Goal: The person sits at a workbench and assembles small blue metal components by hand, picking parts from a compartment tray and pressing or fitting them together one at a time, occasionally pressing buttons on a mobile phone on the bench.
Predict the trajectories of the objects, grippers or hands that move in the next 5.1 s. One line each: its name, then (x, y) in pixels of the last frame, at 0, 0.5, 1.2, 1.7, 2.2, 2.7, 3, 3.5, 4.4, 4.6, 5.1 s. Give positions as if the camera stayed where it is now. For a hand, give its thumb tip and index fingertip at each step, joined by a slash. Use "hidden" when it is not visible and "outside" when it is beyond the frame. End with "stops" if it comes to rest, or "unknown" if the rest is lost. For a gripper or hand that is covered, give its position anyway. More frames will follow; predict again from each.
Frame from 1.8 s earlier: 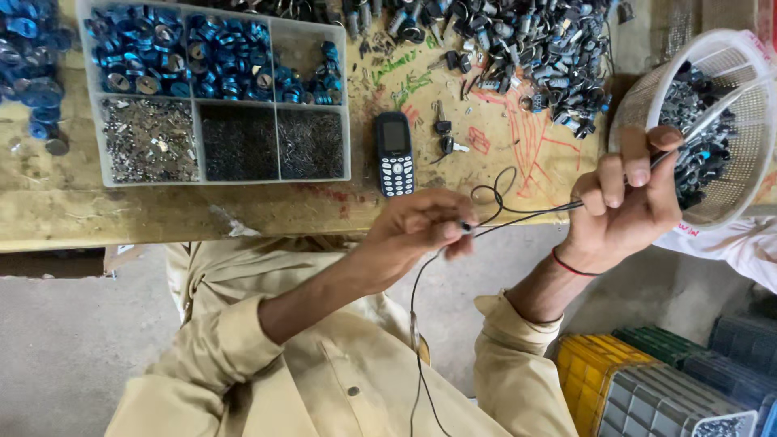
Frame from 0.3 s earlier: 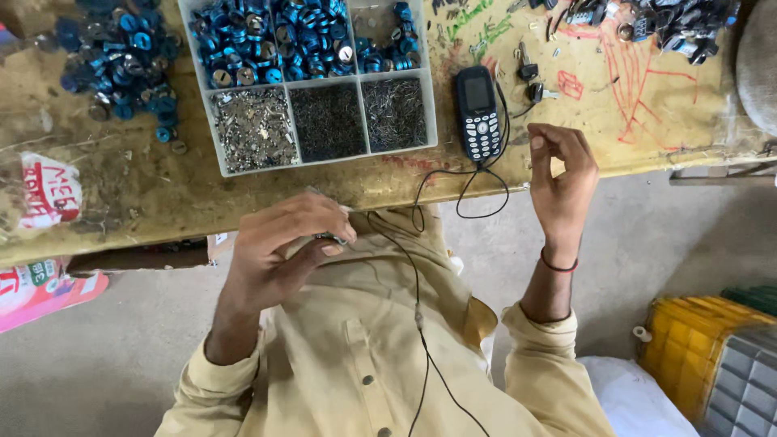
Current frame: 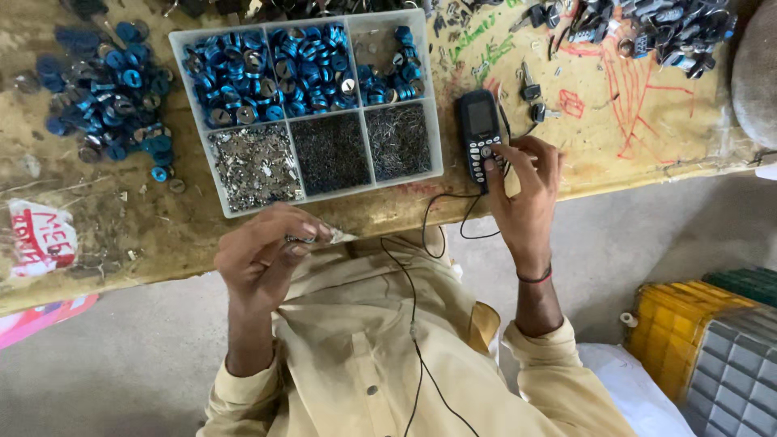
small metal lock cylinder: (300, 239) (321, 163) (322, 165) (326, 166) (325, 167) stops
left hand: (312, 241)/(311, 228) (327, 167)/(333, 156) (329, 164)/(333, 156) (336, 166)/(339, 155) (336, 168)/(338, 157) (340, 168)/(343, 158) (341, 171)/(344, 161) (346, 174)/(344, 159) stops
right hand: (494, 165)/(499, 148) (517, 185)/(488, 154) (480, 168)/(496, 149) (481, 154)/(493, 147) (480, 153)/(496, 146) (473, 156)/(495, 146) (469, 156)/(495, 144) (470, 186)/(493, 147) (482, 151)/(495, 147) stops

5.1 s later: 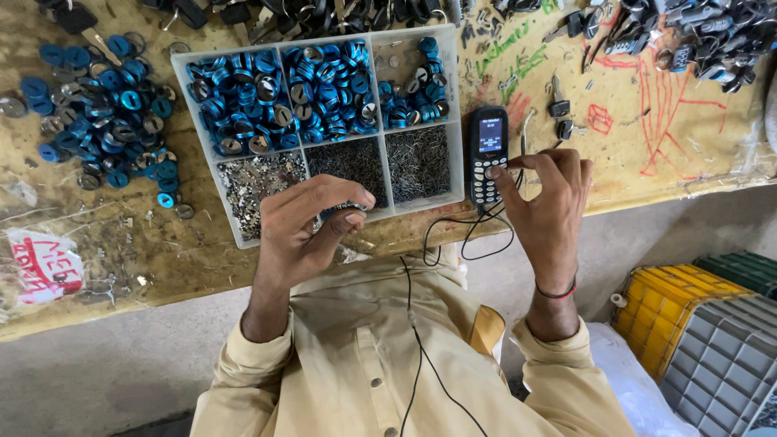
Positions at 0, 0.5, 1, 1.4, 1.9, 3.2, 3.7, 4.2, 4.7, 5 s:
right hand: (498, 175)/(517, 168) (491, 203)/(489, 182) (491, 195)/(490, 178) (485, 200)/(488, 176) (481, 203)/(487, 177) (475, 210)/(487, 176) (475, 212)/(485, 177) (470, 218)/(485, 178) (477, 209)/(486, 177) (475, 211)/(486, 176)

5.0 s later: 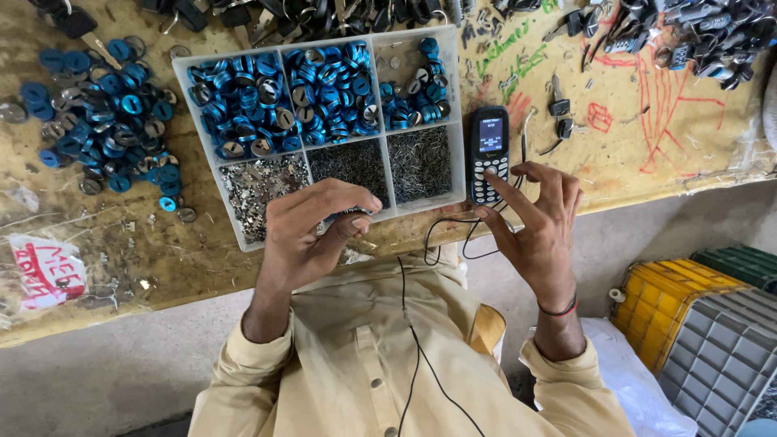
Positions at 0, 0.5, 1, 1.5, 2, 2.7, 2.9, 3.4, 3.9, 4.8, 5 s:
right hand: (477, 210)/(488, 175) (481, 209)/(495, 174) (488, 205)/(505, 172) (487, 206)/(501, 173) (485, 202)/(486, 175) (484, 208)/(493, 176) (485, 207)/(491, 177) (484, 205)/(488, 175) (496, 200)/(504, 171) (518, 185)/(521, 167) (537, 178)/(541, 164)

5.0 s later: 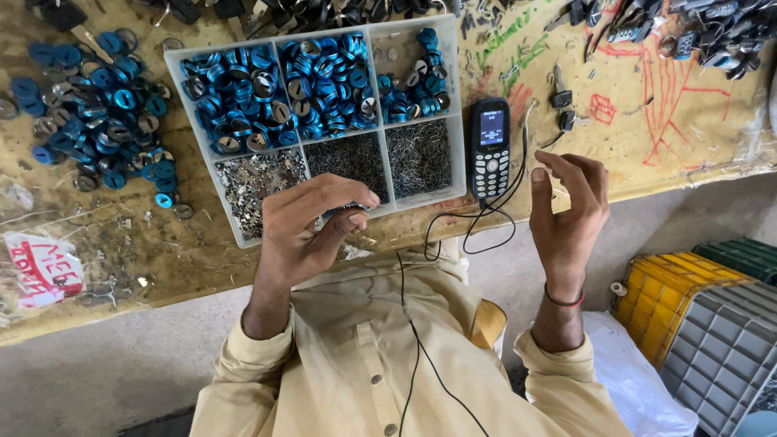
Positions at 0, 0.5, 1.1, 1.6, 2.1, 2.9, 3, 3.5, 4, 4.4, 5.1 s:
small metal lock cylinder: (347, 206) (347, 204) (348, 206) (348, 204) (345, 219) (422, 271) (404, 270) (343, 207) (348, 202) (353, 205) (352, 211)
pair of black-headed keys: (565, 109) (565, 109) (565, 109) (565, 109) (565, 109) (565, 109) (565, 109) (579, 110) (590, 84) (587, 96) (570, 97)
left hand: (367, 210)/(368, 195) (365, 206)/(366, 195) (366, 208)/(366, 195) (367, 207)/(366, 194) (359, 216)/(366, 207) (426, 282)/(431, 268) (402, 275)/(406, 260) (348, 206)/(352, 197) (360, 206)/(362, 200) (359, 206)/(365, 198) (358, 212)/(364, 202)
right hand: (539, 171)/(542, 156) (509, 181)/(511, 162) (491, 187)/(492, 168) (499, 188)/(505, 165) (562, 175)/(563, 166) (439, 273)/(428, 249) (453, 250)/(437, 231) (564, 96)/(580, 88) (605, 77)/(615, 70) (593, 86)/(598, 61) (525, 189)/(496, 170)

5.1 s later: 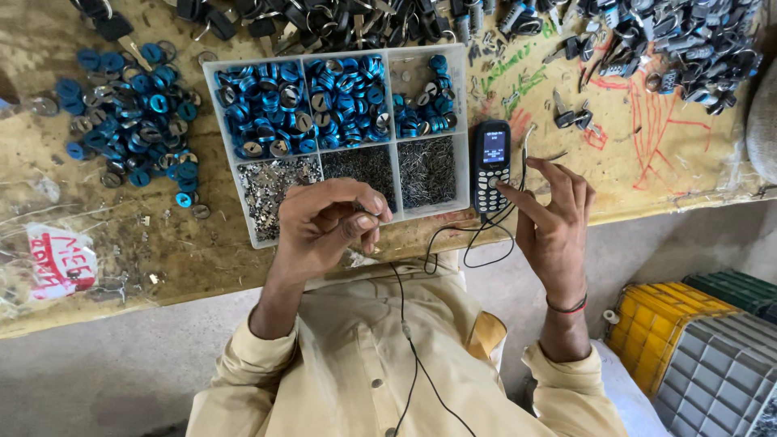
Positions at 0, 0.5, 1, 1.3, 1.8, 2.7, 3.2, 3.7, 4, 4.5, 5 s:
small metal lock cylinder: (364, 212) (367, 216) (372, 210) (370, 210) (369, 207) (384, 238) (398, 254) (380, 256) (392, 253) stops
blue lock cap: hidden hidden hidden hidden hidden (425, 207) (423, 241) (391, 256) (403, 254) stops
pair of black-headed keys: (573, 119) (573, 119) (573, 119) (573, 119) (573, 119) (573, 119) (573, 119) (573, 119) (573, 119) (573, 119) (657, 146)
left hand: (370, 214)/(376, 205) (377, 216)/(381, 209) (382, 215)/(387, 206) (385, 214)/(388, 202) (384, 210)/(388, 200) (379, 244)/(387, 235) (396, 263)/(400, 256) (390, 264)/(394, 227) (407, 267)/(413, 248) (398, 257)/(405, 242) (397, 256)/(405, 242)
right hand: (526, 204)/(499, 184) (601, 158)/(592, 159) (394, 56)/(391, 47) (438, 46)/(440, 44) (384, 73)/(367, 60) (430, 222)/(431, 196) (439, 236)/(422, 228) (405, 250)/(415, 244) (428, 252)/(438, 230) (552, 136)/(557, 138) (640, 157)/(647, 151)

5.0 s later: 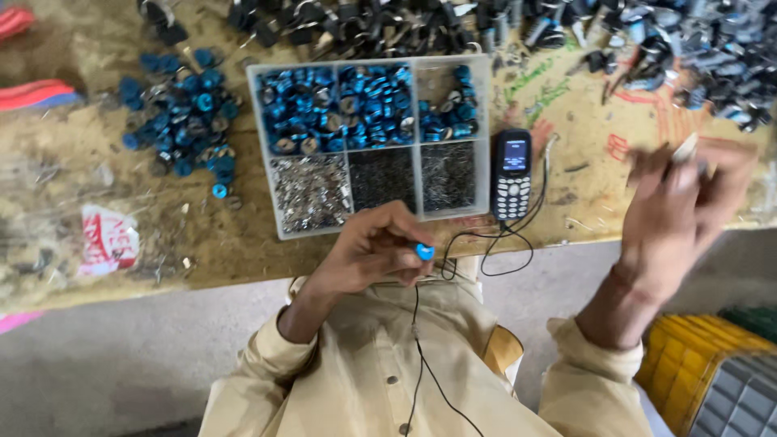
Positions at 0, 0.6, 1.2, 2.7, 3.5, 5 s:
blue lock cylinder with black keys: hidden hidden hidden outside (472, 204) (478, 221)
left hand: (415, 257)/(424, 243) (419, 262)/(427, 248) (418, 256)/(418, 246) (361, 173)/(366, 164) (427, 229)/(431, 173) (443, 223)/(449, 201)
right hand: (664, 169)/(672, 164) (483, 255)/(430, 232) (431, 280)/(402, 244) outside (489, 208)/(483, 160) (483, 228)/(491, 207)

